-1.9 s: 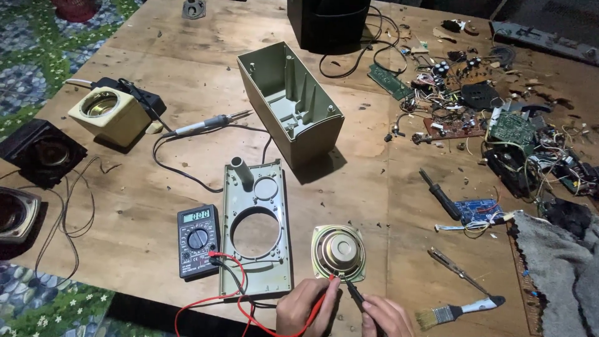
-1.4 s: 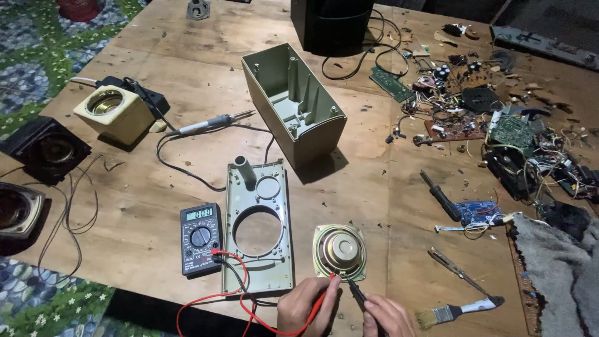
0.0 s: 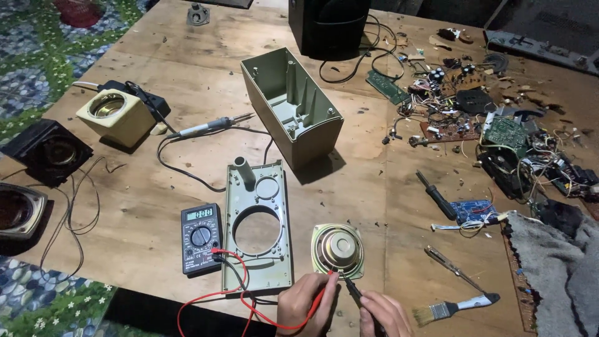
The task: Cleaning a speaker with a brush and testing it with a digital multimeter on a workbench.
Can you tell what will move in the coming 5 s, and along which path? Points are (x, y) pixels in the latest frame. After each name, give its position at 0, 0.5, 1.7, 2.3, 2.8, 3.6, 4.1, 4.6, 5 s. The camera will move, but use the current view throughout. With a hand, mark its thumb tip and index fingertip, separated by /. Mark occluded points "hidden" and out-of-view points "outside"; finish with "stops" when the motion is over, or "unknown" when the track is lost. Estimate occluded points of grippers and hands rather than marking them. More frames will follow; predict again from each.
left hand: (337, 277)/(332, 284) (327, 282)/(321, 295) (329, 269)/(325, 291) (331, 269)/(325, 291) (332, 266)/(322, 290) (333, 272)/(327, 292) stops

